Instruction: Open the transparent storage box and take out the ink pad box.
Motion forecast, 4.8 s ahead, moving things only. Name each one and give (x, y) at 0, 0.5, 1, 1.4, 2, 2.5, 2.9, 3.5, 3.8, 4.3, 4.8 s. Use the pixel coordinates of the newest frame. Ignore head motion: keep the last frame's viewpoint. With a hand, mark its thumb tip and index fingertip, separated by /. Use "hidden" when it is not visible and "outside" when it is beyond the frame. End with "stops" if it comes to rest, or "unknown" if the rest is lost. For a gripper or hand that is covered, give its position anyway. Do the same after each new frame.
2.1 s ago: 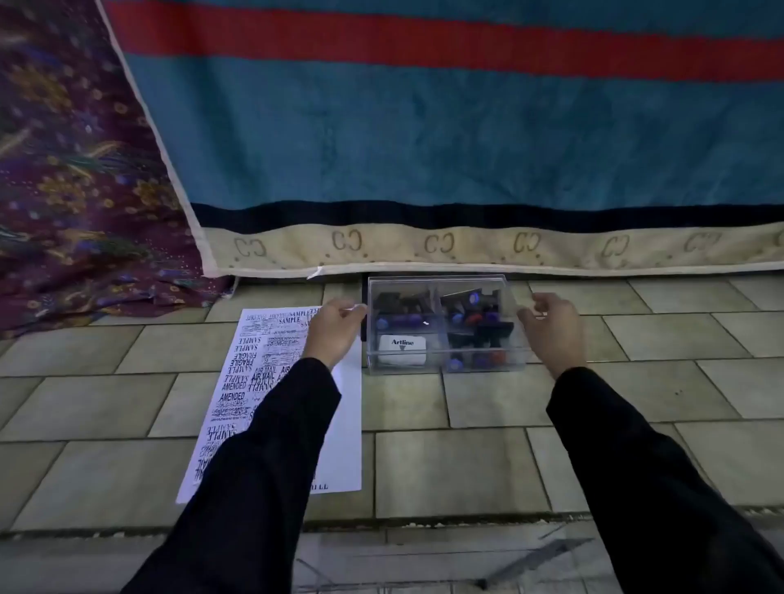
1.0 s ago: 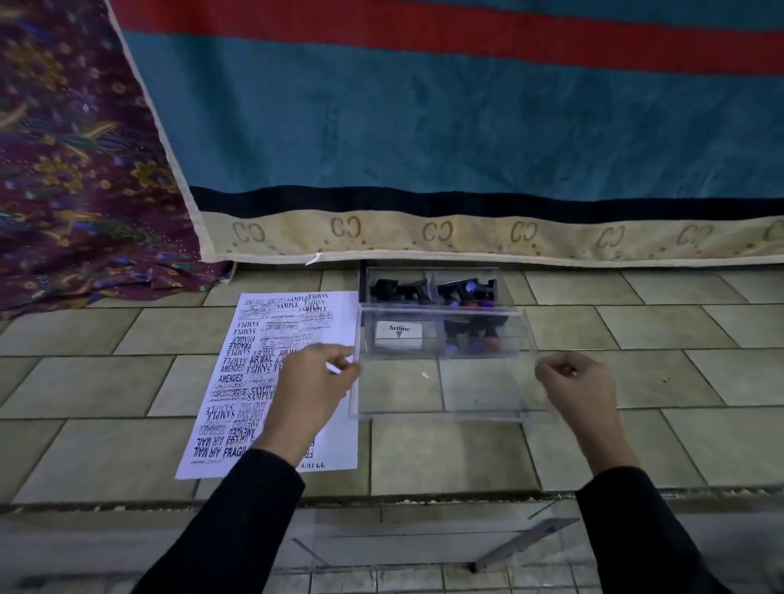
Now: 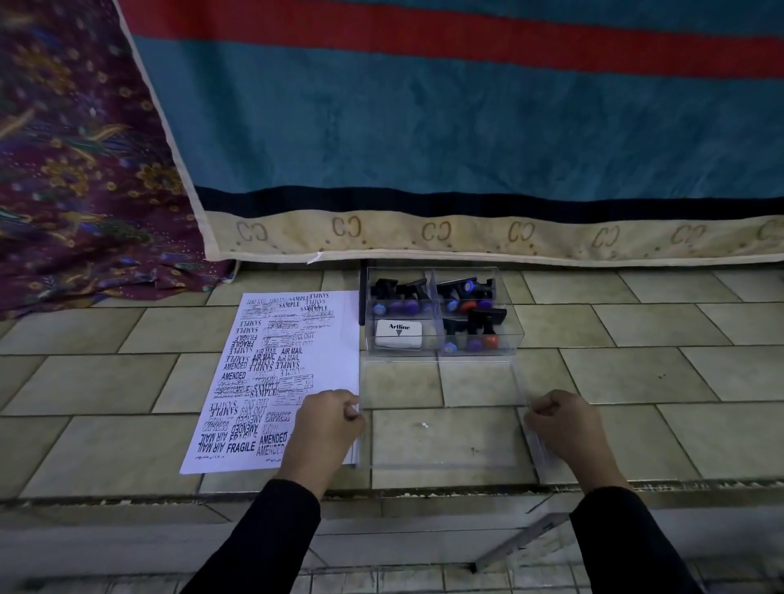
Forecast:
white-lidded ink pad box: (398, 333) (398, 333) (395, 329) (396, 332) (396, 326) (389, 358) (393, 376) (391, 373) stops
left hand: (350, 414)/(361, 411) (315, 383)/(315, 365) (313, 384)/(313, 370) (314, 383)/(314, 370) (314, 382)/(313, 370) (315, 384)/(313, 370) (316, 384)/(312, 368) (351, 380)/(342, 359) (337, 376)/(337, 363) stops
right hand: (530, 418)/(532, 416) (414, 333)/(414, 314) (388, 330)/(392, 308) (391, 337)/(391, 314) (399, 331)/(396, 316) (392, 376)/(384, 347) (398, 389)/(387, 361) (394, 346)/(393, 342) (396, 330)/(393, 326) (401, 325)/(401, 313) (446, 322)/(463, 320)

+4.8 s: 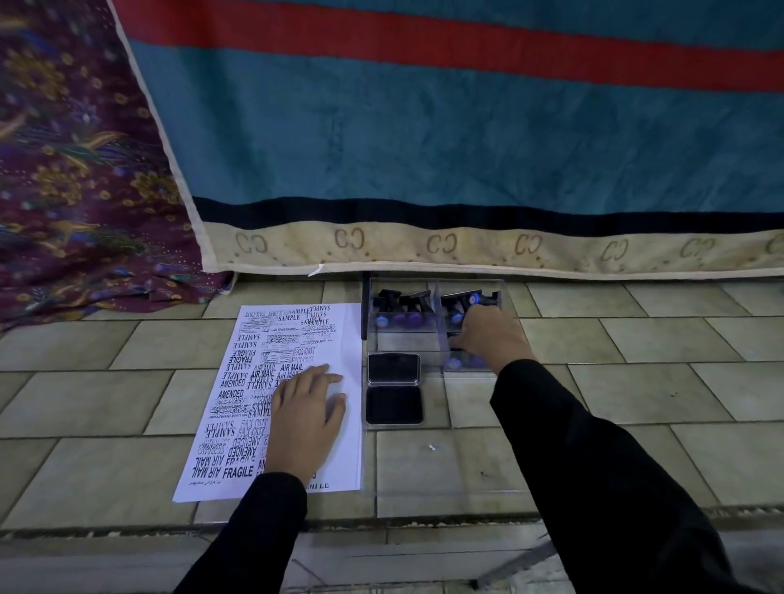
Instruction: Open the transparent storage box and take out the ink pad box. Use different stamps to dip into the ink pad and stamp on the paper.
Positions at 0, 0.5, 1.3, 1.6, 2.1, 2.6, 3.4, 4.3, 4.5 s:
black stamp with light blue knob: (456, 353) (461, 336) (388, 397) (384, 403) (378, 406) (337, 409) (294, 443) (390, 399) (386, 406)
left hand: (338, 395)/(339, 379) (328, 383)/(328, 363) (198, 408)/(193, 397) (201, 402)/(196, 395) (211, 408)/(193, 396) stops
right hand: (452, 337)/(470, 335) (456, 325)/(471, 332) (382, 397)/(380, 376) (376, 403)/(374, 382) (382, 400)/(375, 391) (341, 400)/(337, 384) (295, 437)/(288, 428) (386, 396)/(380, 381) (385, 402)/(382, 395)

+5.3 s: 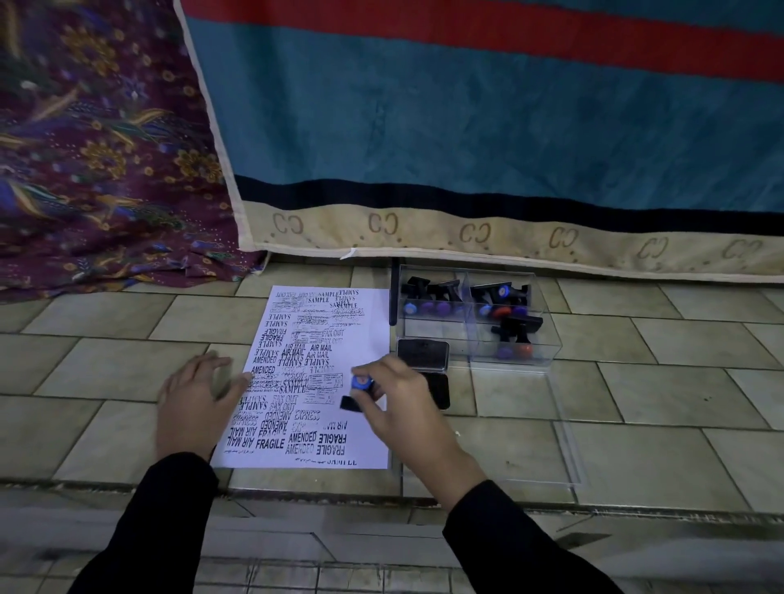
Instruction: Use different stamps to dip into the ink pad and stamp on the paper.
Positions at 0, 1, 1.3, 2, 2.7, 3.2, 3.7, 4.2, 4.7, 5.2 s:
black stamp with light blue knob: (359, 393) (330, 401) (330, 406) (479, 379) (460, 385) stops
black stamp with purple knob: (506, 339) (506, 339) (506, 339) (506, 339) (506, 339) (505, 338) (479, 305) (429, 363) (416, 377) (342, 390)
right hand: (357, 386)/(353, 367) (332, 391)/(330, 389) (332, 398)/(326, 389) (476, 391)/(474, 382) (504, 330)/(509, 324) (503, 333)/(514, 323) (470, 302)/(480, 313) (423, 357)/(417, 339) (408, 369)/(402, 358) (339, 382)/(333, 365)

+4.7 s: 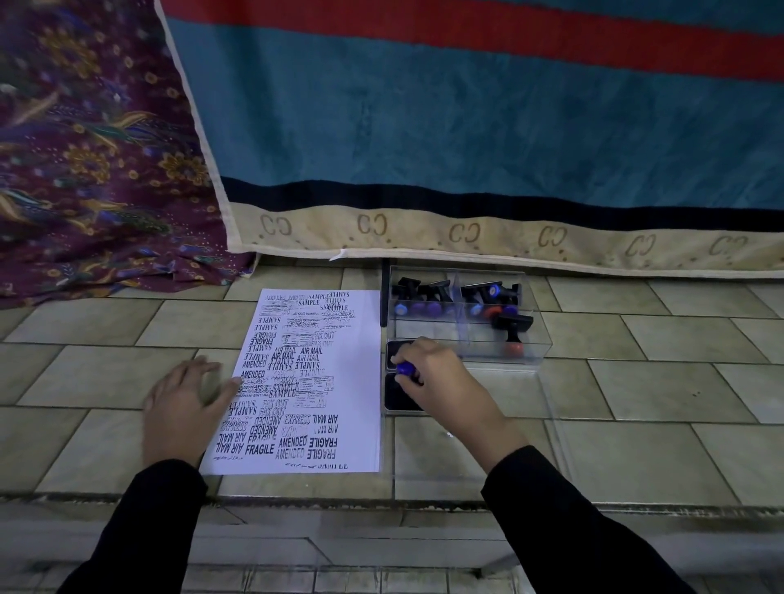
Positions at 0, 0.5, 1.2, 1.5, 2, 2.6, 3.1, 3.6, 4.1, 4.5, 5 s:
black stamp with purple knob: (405, 378) (330, 394) (323, 405) (347, 374) (408, 378) (407, 388) (332, 389) (323, 392) (325, 397) (417, 354) (479, 385)
right hand: (398, 371)/(393, 360) (329, 386)/(323, 368) (322, 397)/(320, 386) (345, 368)/(340, 351) (403, 376)/(397, 360) (401, 384)/(398, 377) (330, 382)/(325, 366) (320, 384)/(313, 368) (323, 389)/(318, 378) (407, 354)/(408, 339) (482, 408)/(475, 393)

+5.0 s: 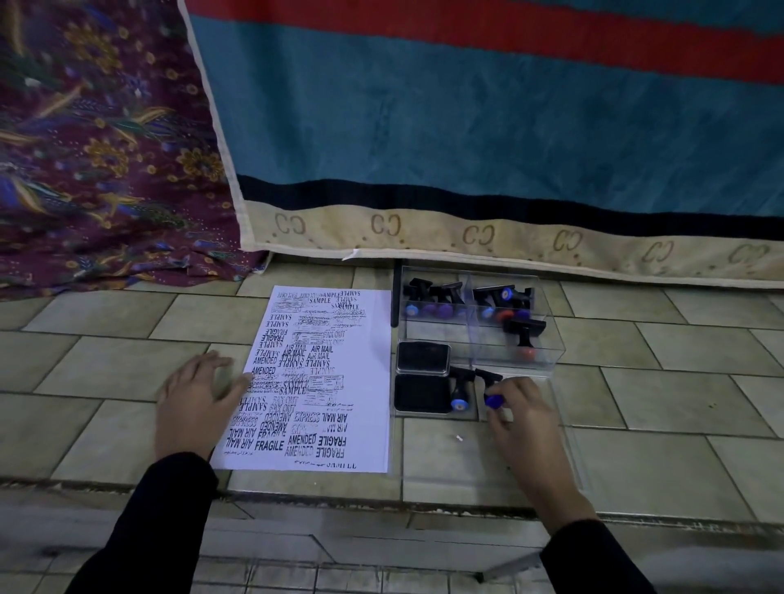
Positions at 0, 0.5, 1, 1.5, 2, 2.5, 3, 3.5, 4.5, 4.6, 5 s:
wide black stamp with red knob: (524, 337) (524, 337) (517, 329) (507, 313) (425, 374) (420, 385) (419, 387) (352, 381) (352, 378) (374, 355) (421, 378)
right hand: (492, 413)/(486, 397) (512, 345)/(515, 338) (521, 325)/(532, 324) (505, 303)/(519, 287) (426, 374)/(417, 354) (415, 382)/(404, 361) (415, 378)/(405, 366) (348, 371)/(338, 355) (348, 369)/(340, 355) (374, 345)/(369, 331) (422, 369)/(414, 359)

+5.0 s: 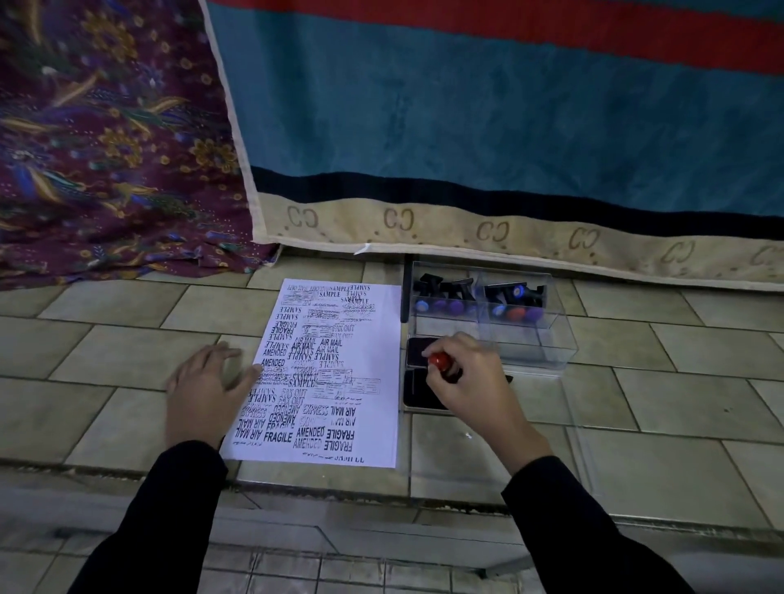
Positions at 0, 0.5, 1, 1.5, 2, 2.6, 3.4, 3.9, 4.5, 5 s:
wide black stamp with red knob: (432, 375) (435, 382) (411, 369) (357, 364) (356, 365) (452, 315) (533, 392) (528, 407) hidden hidden
narrow black stamp with dark purple knob: (454, 296) (454, 296) (454, 296) (454, 296) (454, 296) (454, 296) (454, 296) (454, 296) (441, 285) (441, 269)
right hand: (432, 366)/(425, 355) (433, 377)/(424, 366) (412, 363)/(406, 347) (352, 354)/(345, 341) (357, 352)/(347, 342) (462, 314)/(455, 297) (534, 426)/(525, 412) (481, 323)/(480, 307) (438, 290)/(446, 295) (439, 277)/(447, 273)

